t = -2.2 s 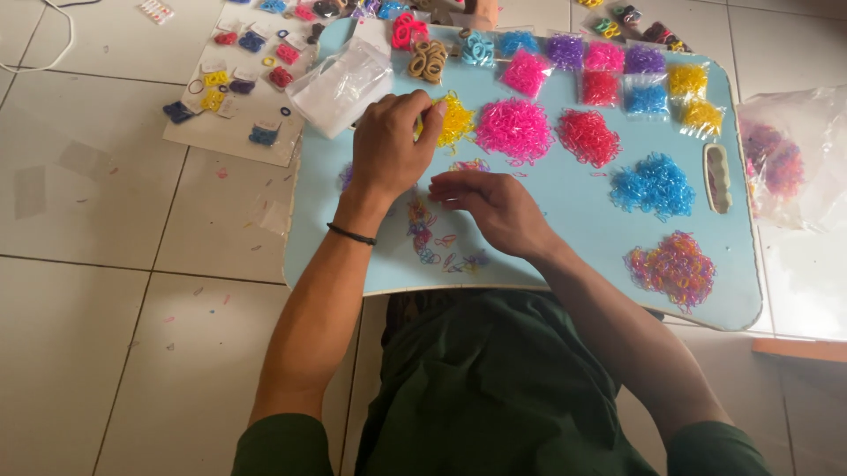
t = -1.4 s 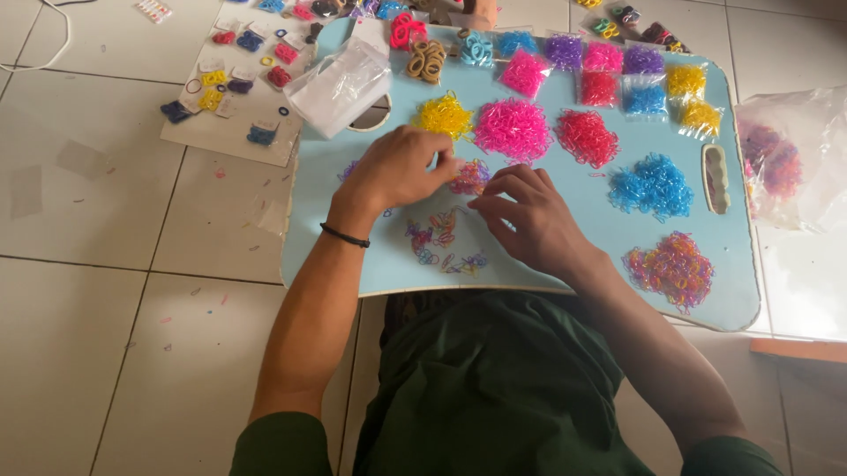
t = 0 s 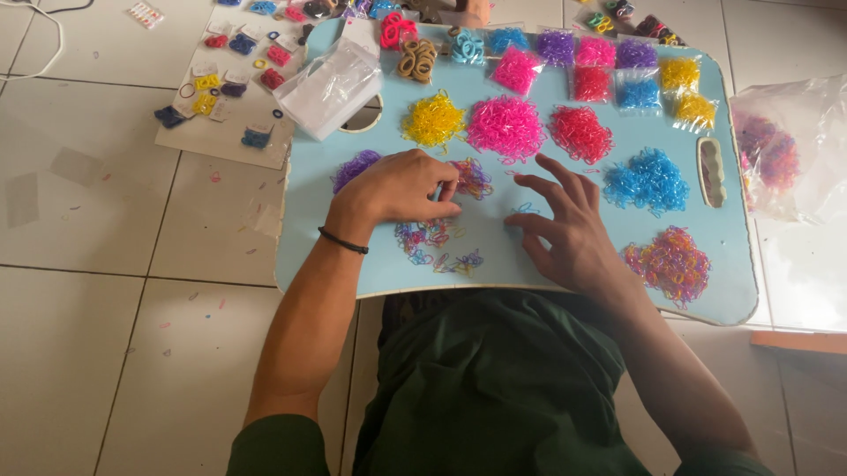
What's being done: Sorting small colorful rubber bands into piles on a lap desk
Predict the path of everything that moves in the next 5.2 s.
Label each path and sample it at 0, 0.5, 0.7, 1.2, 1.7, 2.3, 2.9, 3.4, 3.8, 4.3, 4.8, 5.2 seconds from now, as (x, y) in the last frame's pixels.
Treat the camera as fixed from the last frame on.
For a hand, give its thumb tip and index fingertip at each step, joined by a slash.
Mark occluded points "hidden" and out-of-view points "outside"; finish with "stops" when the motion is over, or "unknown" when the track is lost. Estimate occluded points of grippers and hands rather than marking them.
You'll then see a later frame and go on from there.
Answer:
left hand: (453, 208)/(440, 202) (456, 151)/(435, 162) (453, 151)/(431, 158) (447, 174)/(431, 185) (435, 195)/(418, 201) (431, 214)/(415, 203) (444, 209)/(433, 203) (443, 204)/(433, 204) (443, 203)/(432, 204) (443, 189)/(430, 196) (442, 158)/(430, 170) (431, 153)/(432, 151)
right hand: (531, 224)/(507, 221) (478, 234)/(445, 227) (477, 228)/(452, 220) (444, 222)/(456, 213) (526, 215)/(527, 203) (436, 223)/(442, 221) (500, 214)/(506, 209) (549, 205)/(549, 197) (526, 232)/(530, 226) (538, 207)/(544, 203) (479, 169)/(486, 167) (494, 172)/(494, 164)

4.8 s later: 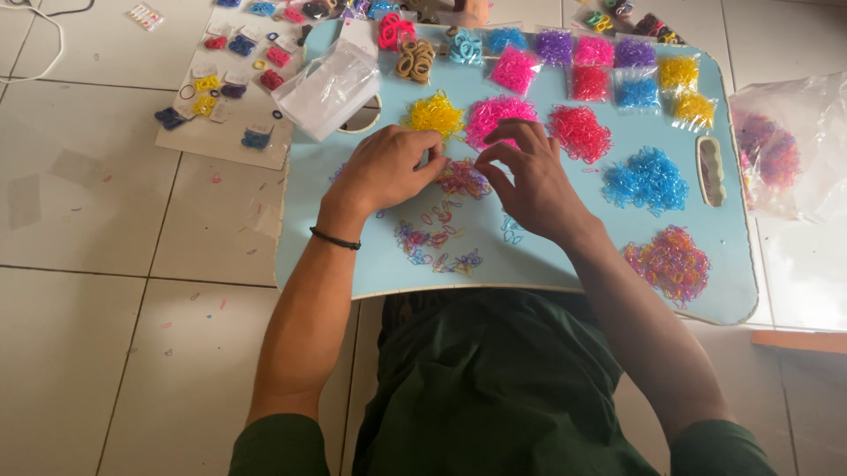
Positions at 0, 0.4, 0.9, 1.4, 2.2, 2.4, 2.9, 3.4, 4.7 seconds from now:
left hand: (440, 158)/(428, 170) (429, 153)/(431, 151) (441, 154)/(445, 154) (514, 197)/(516, 197) (445, 113)/(455, 101) (445, 119)/(455, 102) (457, 122)/(461, 117) (491, 179)/(493, 175) (451, 119)/(427, 143)
right hand: (478, 169)/(485, 166) (492, 172)/(492, 164) (499, 165)/(500, 154) (554, 165)/(555, 155) (446, 224)/(446, 216) (450, 220)/(446, 211) (455, 204)/(455, 201) (496, 168)/(496, 173) (404, 233)/(417, 225)

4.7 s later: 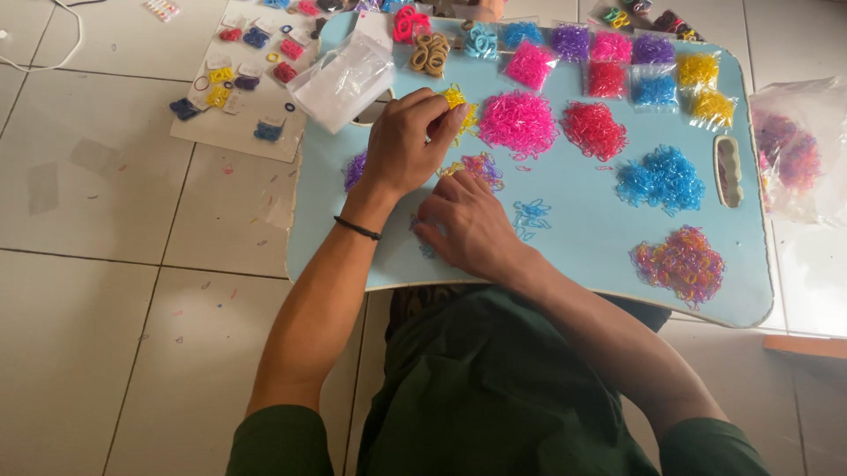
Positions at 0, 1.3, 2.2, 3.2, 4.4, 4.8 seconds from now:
left hand: (464, 111)/(439, 136) (467, 112)/(450, 135) (457, 102)/(427, 132) (464, 106)/(447, 133) (475, 130)/(459, 149) (474, 130)/(458, 148)
right hand: (414, 226)/(426, 218) (455, 224)/(453, 217) (470, 185)/(464, 180) (463, 203)/(471, 199) (527, 226)/(523, 214) (540, 217)/(534, 213)

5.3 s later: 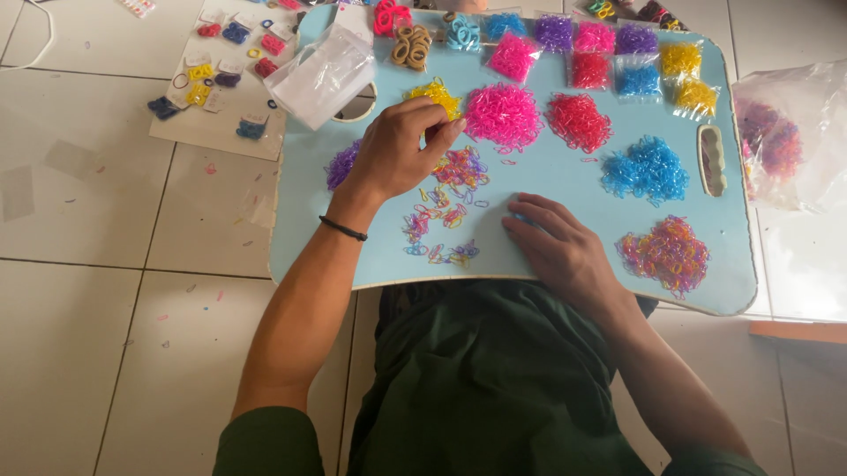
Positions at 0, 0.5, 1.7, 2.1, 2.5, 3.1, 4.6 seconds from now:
right hand: (510, 235)/(502, 225) (461, 249)/(463, 241) (526, 226)/(517, 222) (446, 257)/(445, 252) (468, 233)/(478, 225) (435, 250)/(447, 241) (453, 249)/(461, 246)

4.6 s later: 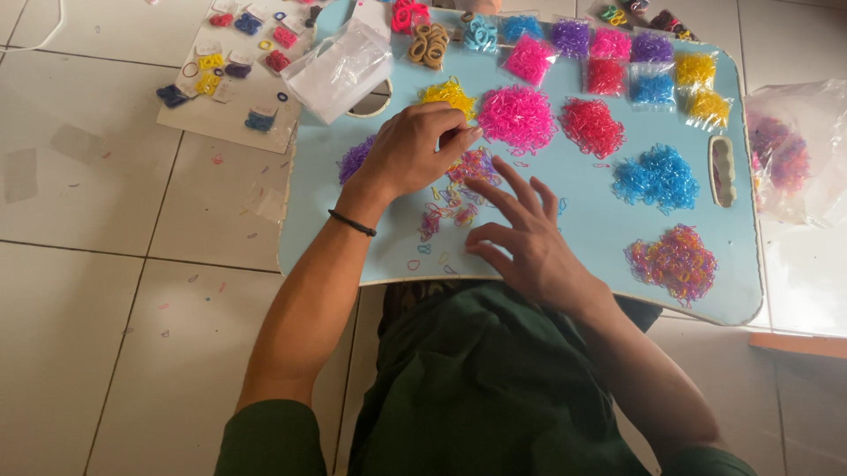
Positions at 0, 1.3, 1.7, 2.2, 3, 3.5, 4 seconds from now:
left hand: (472, 130)/(457, 146) (460, 115)/(441, 134) (459, 109)/(442, 132) (460, 111)/(445, 132) (462, 109)/(440, 132) (459, 110)/(440, 133) (457, 108)/(428, 133)
right hand: (466, 249)/(473, 246) (423, 245)/(435, 238) (458, 230)/(466, 224) (547, 214)/(545, 200) (488, 185)/(467, 165) (469, 195)/(461, 189) (479, 176)/(476, 169)

